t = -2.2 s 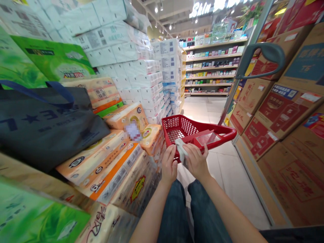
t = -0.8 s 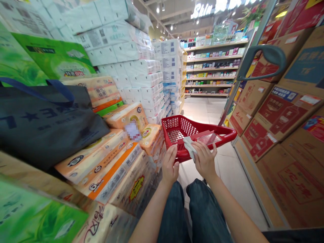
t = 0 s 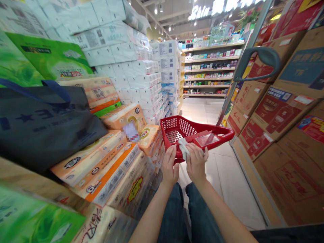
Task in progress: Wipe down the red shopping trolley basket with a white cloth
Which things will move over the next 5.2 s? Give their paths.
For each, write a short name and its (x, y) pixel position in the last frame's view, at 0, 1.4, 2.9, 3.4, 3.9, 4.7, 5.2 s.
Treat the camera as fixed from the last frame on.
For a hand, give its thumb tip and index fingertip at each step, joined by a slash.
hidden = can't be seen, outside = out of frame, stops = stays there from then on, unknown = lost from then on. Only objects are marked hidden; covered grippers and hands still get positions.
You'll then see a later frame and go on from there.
white cloth: (184, 148) (178, 152) (187, 147) (186, 147) (185, 147) (176, 154) (173, 153)
left hand: (178, 163)/(176, 148) (176, 164)/(175, 148) (175, 161)/(176, 148) (142, 131)/(142, 128) unknown
right hand: (188, 154)/(184, 146) (183, 157)/(179, 148) (193, 152)/(188, 146) (191, 153)/(186, 147) (192, 154)/(186, 147) (182, 159)/(178, 150) (177, 159)/(173, 150)

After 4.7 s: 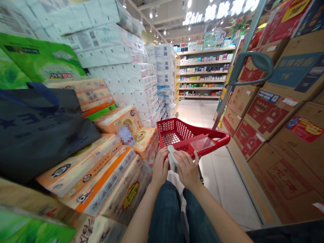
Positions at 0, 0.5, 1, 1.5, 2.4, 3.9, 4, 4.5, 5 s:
white cloth: (172, 157) (169, 157) (172, 157) (181, 153) (188, 142) (206, 138) (205, 137) (201, 138) (195, 139)
left hand: (167, 159)/(171, 151) (170, 160)/(171, 150) (172, 162)/(173, 151) (172, 162)/(174, 152) (172, 156)/(175, 149) (182, 160)/(189, 151) stops
right hand: (179, 163)/(174, 153) (174, 163)/(169, 153) (177, 163)/(173, 154) (186, 161)/(182, 152) (190, 148)/(187, 140) (210, 142)/(205, 138) (208, 142)/(204, 137) (203, 141)/(199, 135) (199, 143)/(195, 137)

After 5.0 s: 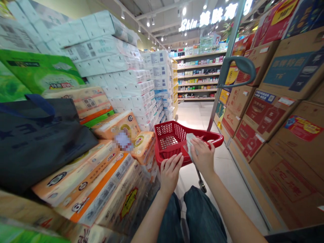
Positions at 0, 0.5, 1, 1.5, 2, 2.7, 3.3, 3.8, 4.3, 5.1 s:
white cloth: (190, 142) (192, 144) (193, 145) (192, 140) (195, 141) (190, 148) (203, 143) (206, 140) (195, 141) (205, 145)
right hand: (193, 146)/(190, 141) (196, 149)/(192, 144) (197, 151)/(194, 146) (195, 145)/(192, 141) (197, 145)/(193, 139) (196, 153)/(191, 147) (204, 150)/(200, 143) (209, 143)/(205, 139) (197, 144)/(192, 138) (206, 143)/(200, 139)

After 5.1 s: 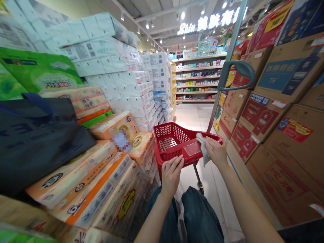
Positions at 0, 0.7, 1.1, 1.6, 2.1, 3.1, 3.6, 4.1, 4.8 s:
white cloth: (203, 146) (187, 149) (200, 144) (193, 141) (193, 141) (191, 146) (199, 144) (199, 142) (196, 147)
right hand: (203, 144)/(198, 140) (195, 154)/(190, 148) (203, 151)/(198, 145) (196, 145)/(192, 140) (195, 145)/(192, 140) (196, 153)/(192, 147) (202, 153)/(198, 146) (202, 147)/(198, 142) (198, 146)/(193, 140)

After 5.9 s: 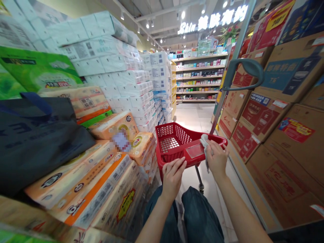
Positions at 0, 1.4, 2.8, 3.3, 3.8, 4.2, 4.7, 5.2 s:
white cloth: (205, 143) (205, 147) (210, 146) (208, 143) (201, 142) (206, 150) (193, 151) (200, 143)
right hand: (207, 147)/(203, 141) (205, 146)/(199, 140) (210, 152)/(207, 144) (209, 153)/(204, 145) (205, 145)/(200, 140) (206, 144)/(201, 139) (195, 149)/(188, 145) (200, 148)/(198, 142)

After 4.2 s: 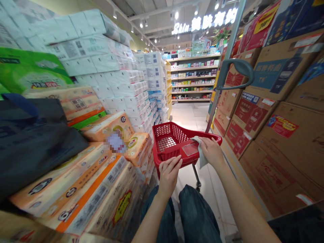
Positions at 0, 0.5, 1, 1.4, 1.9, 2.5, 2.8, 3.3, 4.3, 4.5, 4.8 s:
white cloth: (200, 148) (188, 150) (194, 142) (185, 147) (194, 145) (211, 143) (180, 150) (204, 140) (185, 146) (178, 152) (204, 148)
right hand: (200, 143)/(195, 138) (189, 148)/(183, 144) (194, 147)/(192, 141) (192, 151)/(186, 147) (196, 155)/(192, 148) (215, 153)/(212, 145) (187, 163)/(184, 153) (210, 144)/(205, 141) (188, 149)/(185, 144) (182, 152)/(177, 148) (205, 143)/(200, 140)

